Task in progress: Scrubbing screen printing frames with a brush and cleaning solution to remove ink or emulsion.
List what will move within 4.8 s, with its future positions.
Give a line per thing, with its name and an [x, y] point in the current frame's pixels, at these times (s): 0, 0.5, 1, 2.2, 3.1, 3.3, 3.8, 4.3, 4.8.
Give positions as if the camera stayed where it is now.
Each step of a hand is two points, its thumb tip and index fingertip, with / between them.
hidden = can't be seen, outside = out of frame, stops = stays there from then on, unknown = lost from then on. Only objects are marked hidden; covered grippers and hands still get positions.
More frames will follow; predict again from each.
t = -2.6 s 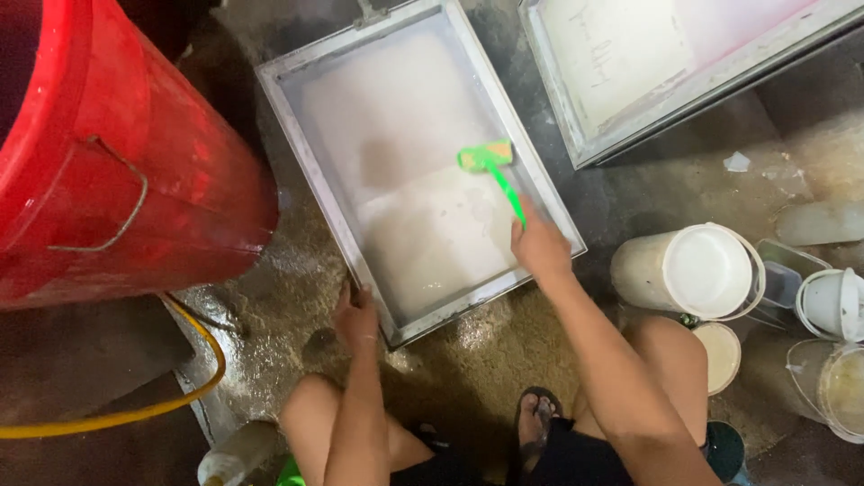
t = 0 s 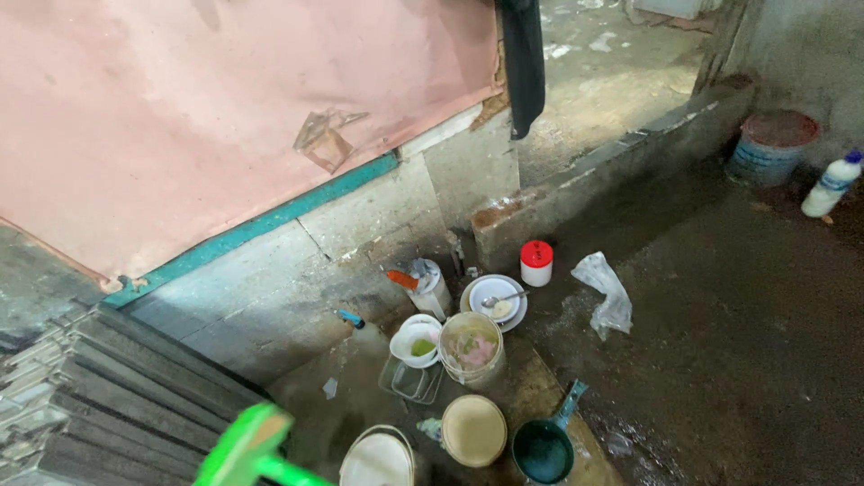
green long-handled scrub brush: hidden [278, 339] [305, 326] [339, 444] [493, 393] [497, 396] [507, 409] [505, 408] [489, 382]

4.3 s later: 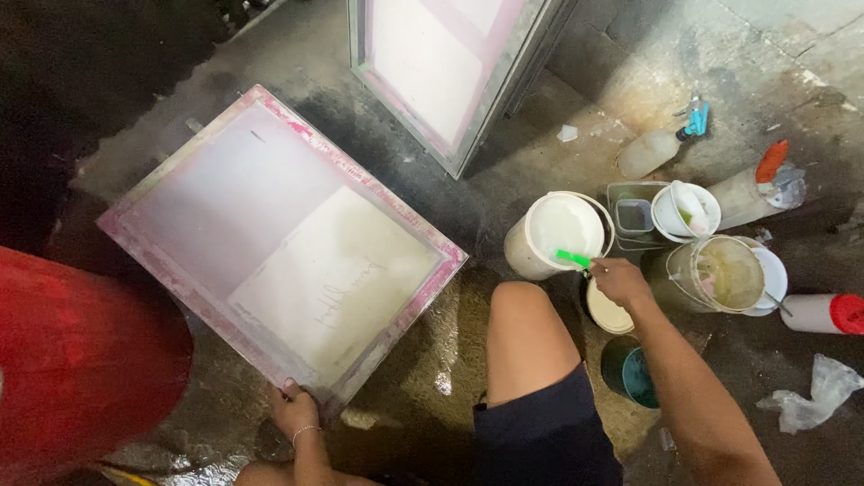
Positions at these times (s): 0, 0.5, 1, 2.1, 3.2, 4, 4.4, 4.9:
green long-handled scrub brush: [570, 257] [591, 235] [405, 316] [302, 359] [343, 310] [336, 248] [383, 280] [455, 298]
pink-edged screen printing frame with handwriting: [286, 247] [284, 247] [302, 248] [298, 234] [293, 245] [298, 249] [289, 245] [291, 247]
left hand: [287, 381]/[277, 386] [289, 380]/[277, 377] [303, 379]/[295, 375] [307, 366]/[301, 367] [300, 378]/[294, 379] [296, 382]/[289, 387] stops
right hand: [594, 264]/[591, 263] [638, 266]/[635, 259] [474, 363]/[460, 337] [365, 407]/[346, 369] [400, 356]/[382, 318] [381, 289]/[373, 263] [429, 318]/[417, 292] [493, 360]/[483, 320]

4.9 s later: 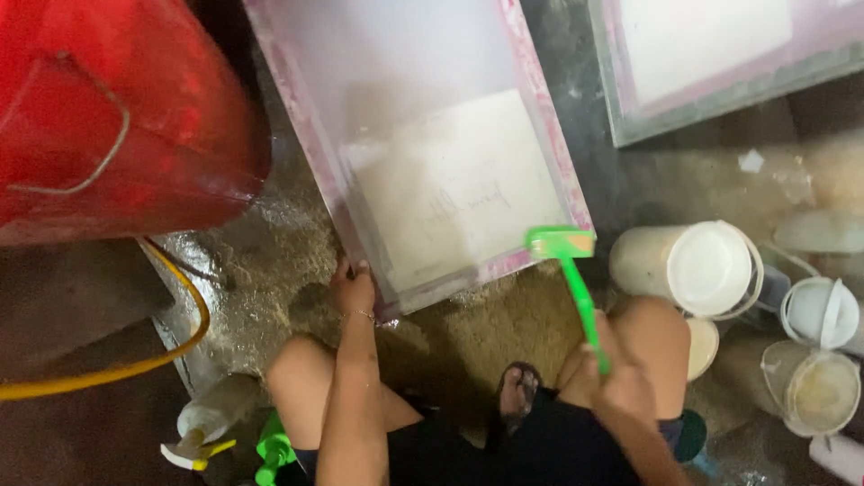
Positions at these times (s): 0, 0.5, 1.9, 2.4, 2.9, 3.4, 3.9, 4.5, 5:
green long-handled scrub brush: [574, 278] [480, 308] [412, 281] [411, 217] [388, 161] [391, 166] [452, 161] [437, 255] [430, 282]
right hand: [583, 360]/[592, 316] [516, 378]/[518, 336] [450, 345]/[446, 306] [439, 271]/[438, 234] [415, 224]/[417, 184] [416, 222]/[420, 186] [470, 233]/[473, 197] [467, 322]/[467, 280] [466, 357]/[457, 314]

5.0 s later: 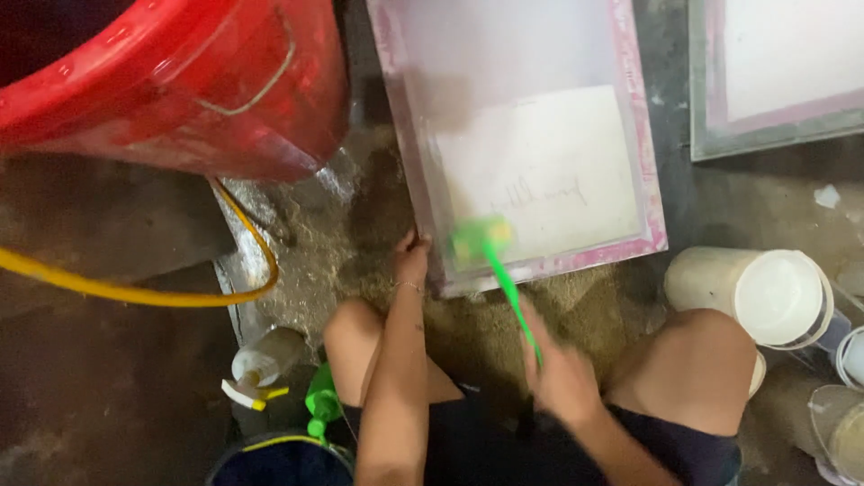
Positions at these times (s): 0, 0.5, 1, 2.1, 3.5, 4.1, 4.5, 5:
green long-handled scrub brush: [498, 269] [534, 286] [562, 291] [649, 180] [523, 133] [593, 144] [610, 194] [481, 233]
pink-edged screen printing frame with handwriting: [513, 115] [513, 120] [507, 124] [499, 126] [507, 121] [514, 119] stops
right hand: [526, 348]/[522, 304] [561, 354]/[555, 307] [588, 352]/[585, 304] [664, 249]/[662, 211] [538, 200]/[534, 189] [574, 208]/[577, 198] [584, 277]/[596, 251] [503, 323]/[502, 282]

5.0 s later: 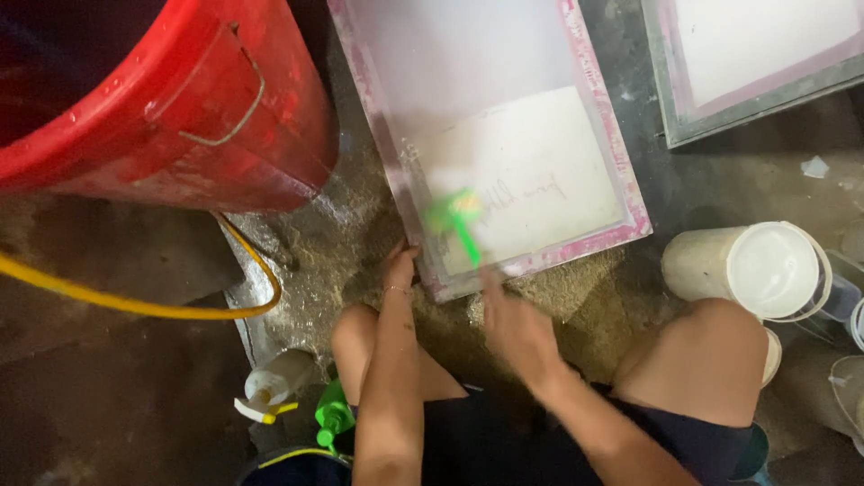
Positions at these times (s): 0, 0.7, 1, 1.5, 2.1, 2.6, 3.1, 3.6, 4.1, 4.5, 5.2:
green long-handled scrub brush: [462, 229] [604, 257] [543, 279] [454, 198] [471, 161] [511, 172] [548, 199] [579, 217] [617, 232] [598, 84] [706, 98]
pink-edged screen printing frame with handwriting: [483, 119] [475, 127] [471, 127] [487, 120] [488, 118] [486, 118] [484, 128] [482, 123] [470, 127] [489, 122] [502, 121]
left hand: [415, 252]/[406, 238] [415, 247]/[400, 244] [415, 248]/[400, 246] [415, 247]/[406, 245] [418, 243]/[408, 244] [416, 245]/[406, 245] [415, 249]/[403, 248] [415, 245]/[404, 244] [408, 248]/[398, 243] [412, 253]/[394, 264] [391, 249]/[412, 265]
right hand: [492, 312]/[487, 274] [612, 329]/[624, 296] [577, 340]/[581, 307] [471, 269]/[467, 233] [496, 228]/[492, 194] [532, 233]/[529, 198] [568, 261]/[563, 221] [603, 275]/[599, 239] [642, 287]/[636, 251] [614, 152]/[622, 143] [689, 163]/[687, 167]

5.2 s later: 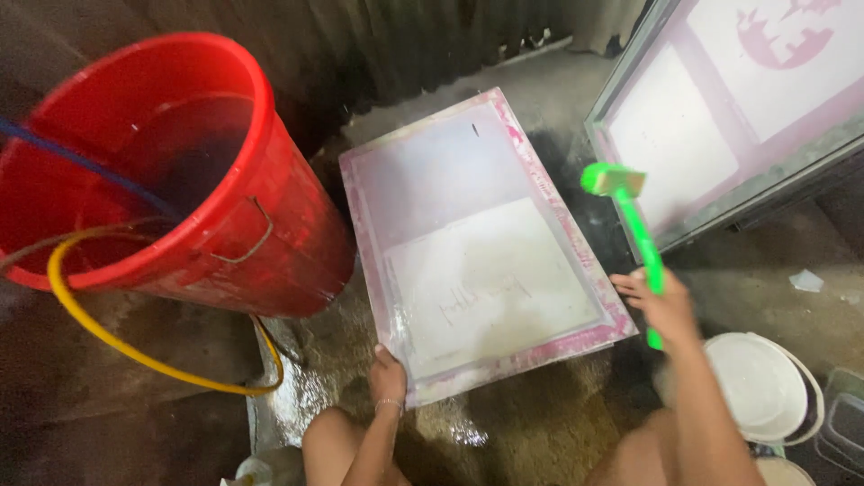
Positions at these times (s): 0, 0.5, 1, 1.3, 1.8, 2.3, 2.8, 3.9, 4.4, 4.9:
green long-handled scrub brush: [633, 223] [545, 234] [575, 213] [633, 198] [582, 192] [575, 199] [781, 359] [733, 402] [763, 398] [669, 373]
pink-edged screen printing frame with handwriting: [475, 243] [464, 180] [422, 184] [477, 224] [467, 259] [472, 256] [467, 250] [462, 257] [455, 253] [467, 254]
left hand: [378, 346]/[400, 364] [443, 324]/[457, 330] [356, 290]/[430, 309] [373, 303]/[358, 294] [404, 342]/[396, 346] [406, 338]/[396, 339] [409, 341]/[402, 346] [410, 364]/[396, 356] [412, 360]/[398, 354] [412, 351]/[408, 353]
right hand: [632, 276]/[633, 280] [527, 275]/[531, 269] [530, 255]/[549, 252] [582, 250]/[599, 241] [562, 249]/[570, 239] [564, 254]/[575, 247] [803, 439]/[805, 436] [757, 420]/[748, 413] [826, 465]/[819, 448] [732, 479]/[719, 425]

